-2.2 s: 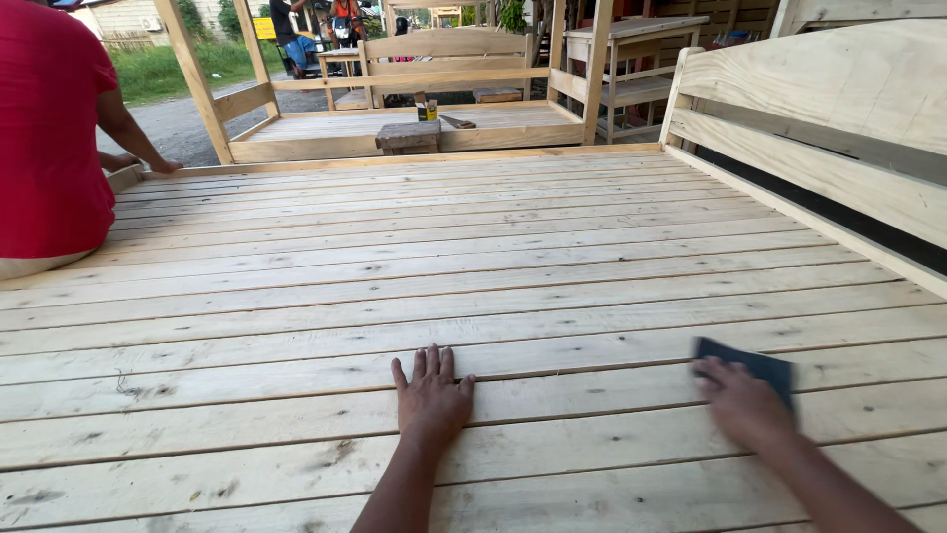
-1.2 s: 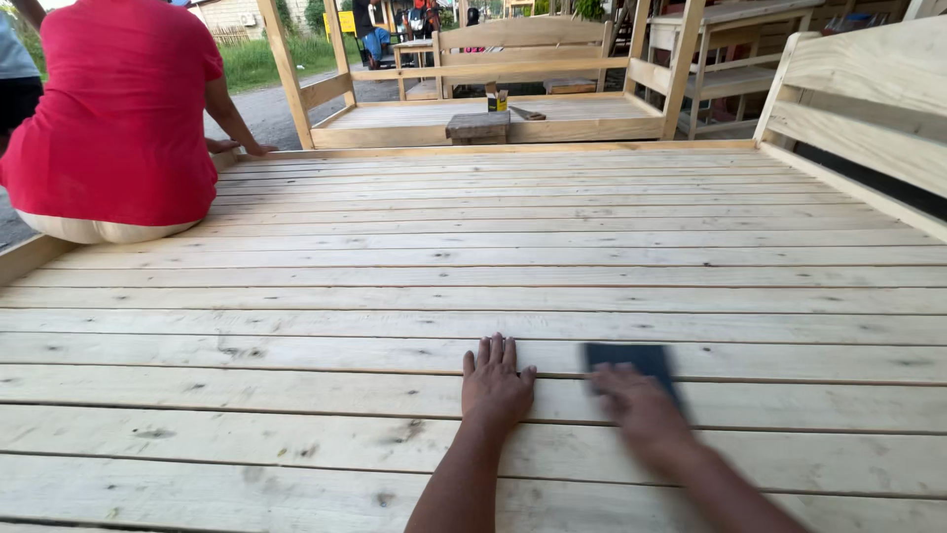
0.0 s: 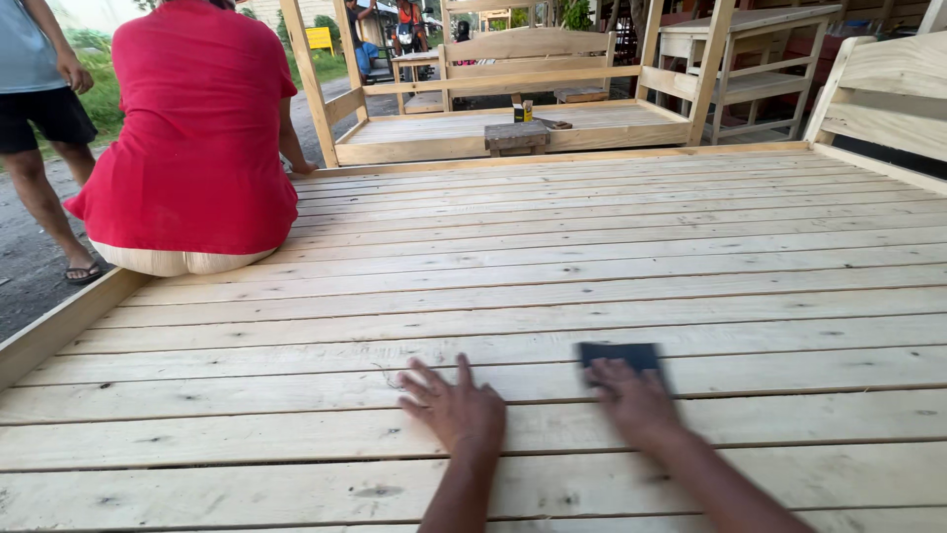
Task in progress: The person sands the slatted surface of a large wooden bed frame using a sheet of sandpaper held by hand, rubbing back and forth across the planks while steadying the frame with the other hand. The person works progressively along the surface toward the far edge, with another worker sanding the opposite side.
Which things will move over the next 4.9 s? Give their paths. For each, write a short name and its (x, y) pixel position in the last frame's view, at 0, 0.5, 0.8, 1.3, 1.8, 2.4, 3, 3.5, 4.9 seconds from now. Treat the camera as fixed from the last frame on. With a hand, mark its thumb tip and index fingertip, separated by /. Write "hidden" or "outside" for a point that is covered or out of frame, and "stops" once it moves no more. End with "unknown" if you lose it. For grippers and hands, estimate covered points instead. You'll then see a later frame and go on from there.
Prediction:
dark sandpaper sheet: (623, 369) (545, 376) (632, 372) (553, 384) (530, 391) (481, 383) (214, 453) outside (491, 361)
thin wood splinter: (389, 378) (447, 355) (454, 356) (437, 348) (413, 348) (362, 365) (29, 512) hidden hidden
left hand: (482, 387)/(457, 361) (468, 389)/(457, 367) (460, 372)/(467, 367) (458, 352)/(463, 344) (444, 356)/(448, 333) (404, 366)/(407, 351) (93, 485)/(103, 462) outside (437, 363)/(424, 333)
right hand: (593, 387)/(586, 364) (533, 405)/(526, 383) (581, 374)/(581, 359) (521, 409)/(517, 383) (498, 412)/(496, 380) (445, 401)/(438, 364) (187, 495)/(154, 455) outside (450, 376)/(455, 347)

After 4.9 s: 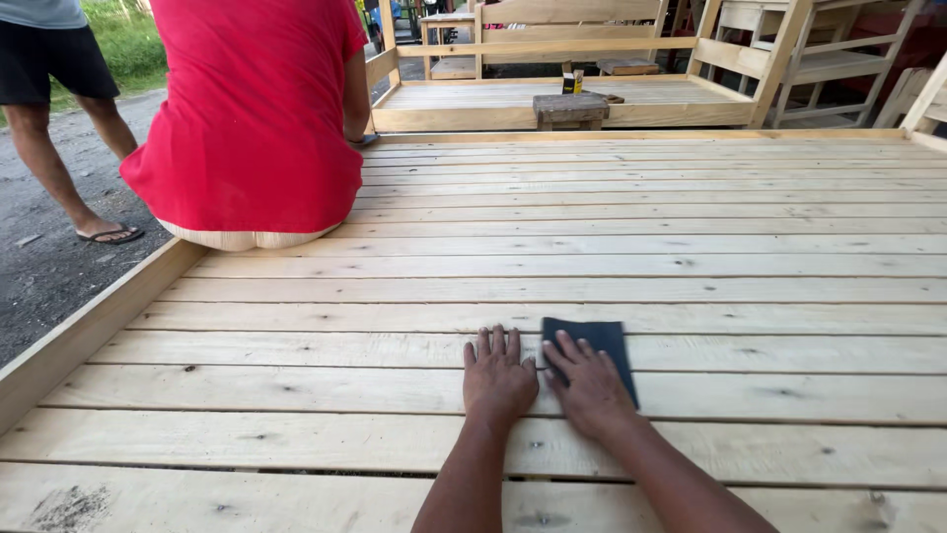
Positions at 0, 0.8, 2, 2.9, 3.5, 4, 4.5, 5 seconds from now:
dark sandpaper sheet: (589, 355) (697, 316) (710, 312) (663, 331) (622, 347) (735, 366) (799, 387) (763, 381)
left hand: (533, 354)/(512, 320) (518, 337)/(496, 309) (513, 338)/(492, 311) (510, 338)/(493, 312) (505, 330)/(493, 307) (505, 356)/(480, 328) stops
right hand: (545, 369)/(545, 337) (648, 315)/(654, 292) (667, 315)/(675, 294) (621, 334)/(625, 317) (595, 358)/(587, 340) (670, 360)/(667, 348) (724, 374)/(719, 353) (704, 383)/(696, 364)

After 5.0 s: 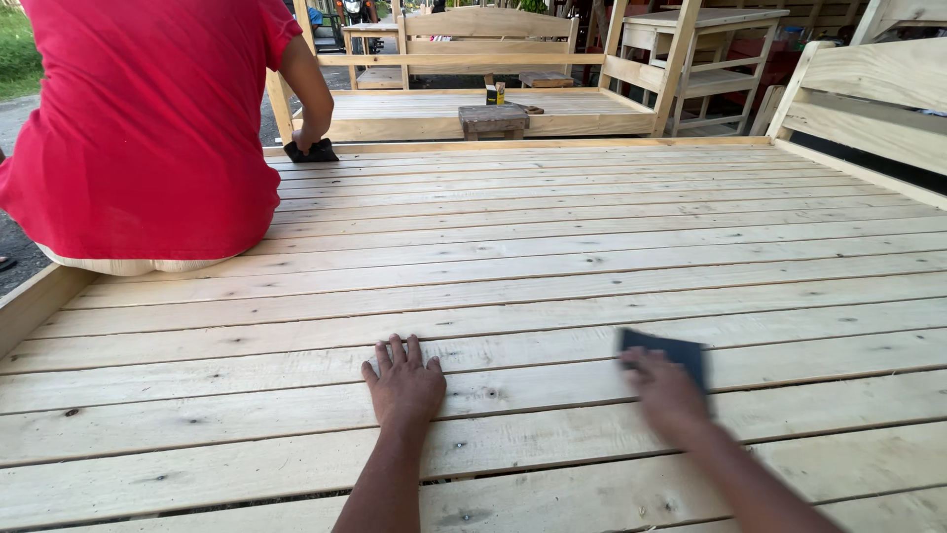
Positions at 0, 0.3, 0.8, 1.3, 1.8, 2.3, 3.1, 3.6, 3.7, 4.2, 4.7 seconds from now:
dark sandpaper sheet: (666, 364) (503, 376) (599, 351) (707, 378) (792, 401) (754, 406) (615, 408) (650, 392) (549, 406) (556, 378) (605, 341)
left hand: (432, 358)/(410, 334) (427, 358)/(408, 333) (427, 359)/(405, 334) (441, 357)/(418, 337) (514, 363)/(490, 334) (516, 362)/(493, 334) (511, 350)/(498, 343) (447, 377)/(420, 350) (444, 376)/(417, 349) (430, 384)/(403, 358) (417, 388)/(395, 357)
right hand: (618, 371)/(611, 354) (493, 394)/(482, 376) (559, 358)/(554, 339) (645, 380)/(638, 357) (731, 418)/(711, 386) (702, 424)/(690, 397) (603, 448)/(585, 419) (616, 415)/(599, 392) (544, 442)/(526, 419) (530, 412)/(514, 388) (563, 354)/(549, 334)

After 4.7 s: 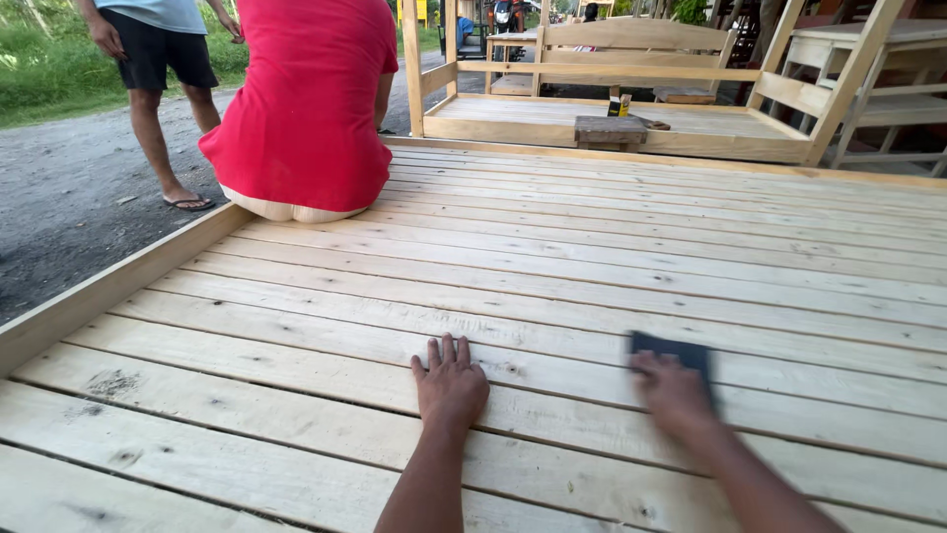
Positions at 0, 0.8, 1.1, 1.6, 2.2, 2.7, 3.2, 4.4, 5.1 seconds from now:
dark sandpaper sheet: (672, 367) (550, 365) (727, 369) (703, 379) (620, 379) (590, 367) (501, 325) (459, 317) (519, 317)
left hand: (472, 362)/(460, 332) (468, 358)/(454, 330) (471, 347)/(455, 318) (391, 320)/(378, 296) (371, 313)/(360, 289) (374, 320)/(361, 295) (370, 316)/(357, 293) (354, 316)/(345, 294) (365, 321)/(357, 300)
right hand: (621, 369)/(613, 347) (527, 377)/(519, 351) (654, 355)/(659, 335) (632, 350)/(657, 332) (559, 353)/(578, 335) (539, 350)/(556, 334) (466, 323)/(479, 307) (438, 333)/(435, 316) (486, 316)/(493, 300)

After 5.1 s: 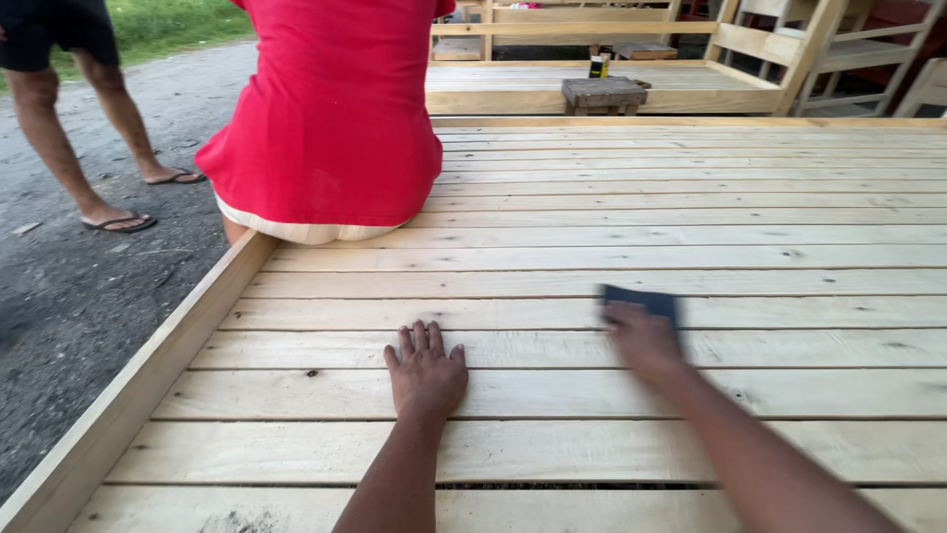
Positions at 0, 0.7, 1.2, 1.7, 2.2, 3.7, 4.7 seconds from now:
dark sandpaper sheet: (641, 314) (740, 360) (547, 357) (447, 284) (468, 330) (264, 315) (334, 335)
left hand: (456, 346)/(430, 320) (466, 343)/(438, 316) (503, 308)/(505, 300) (442, 314)/(433, 281) (491, 343)/(478, 311) (327, 308)/(316, 284) (372, 348)/(374, 317)
right hand: (602, 319)/(598, 298) (684, 361)/(679, 338) (559, 331)/(552, 331) (554, 345)/(572, 311) (552, 368)/(567, 335) (506, 362)/(518, 329) (510, 355)/(515, 325)

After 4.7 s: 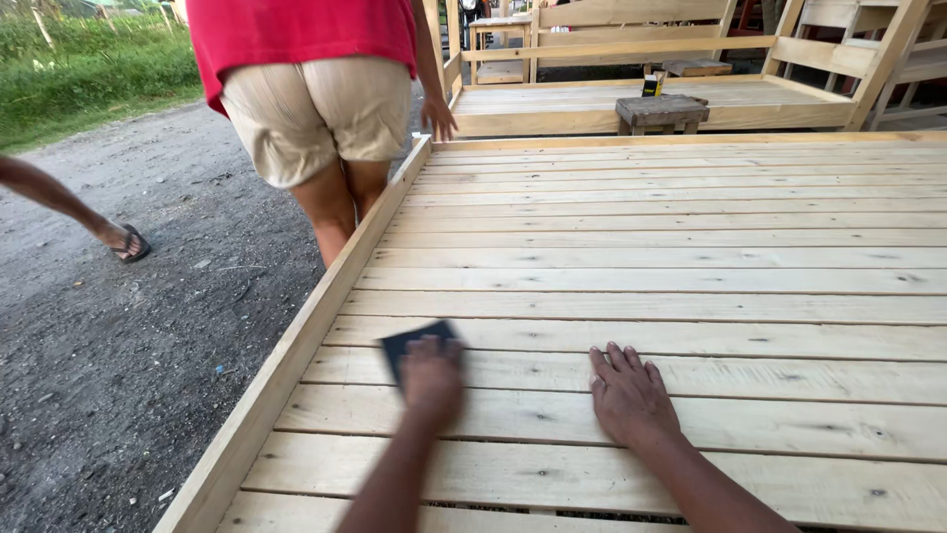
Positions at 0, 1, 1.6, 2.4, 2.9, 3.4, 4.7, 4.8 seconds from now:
dark sandpaper sheet: (420, 352) (520, 345) (556, 328) (431, 315) (501, 313) (577, 333) (516, 333) (418, 330)
left hand: (458, 366)/(458, 336) (538, 348)/(541, 328) (577, 334)/(580, 316) (464, 327)/(463, 304) (528, 319)/(521, 295) (598, 348)/(601, 324) (531, 347)/(537, 321) (449, 342)/(449, 323)
right hand: (596, 378)/(598, 348) (598, 378)/(606, 350) (602, 379)/(608, 351) (606, 382)/(613, 354) (604, 380)/(612, 352) (626, 381)/(634, 338) (581, 376)/(591, 342) (583, 377)/(591, 342)

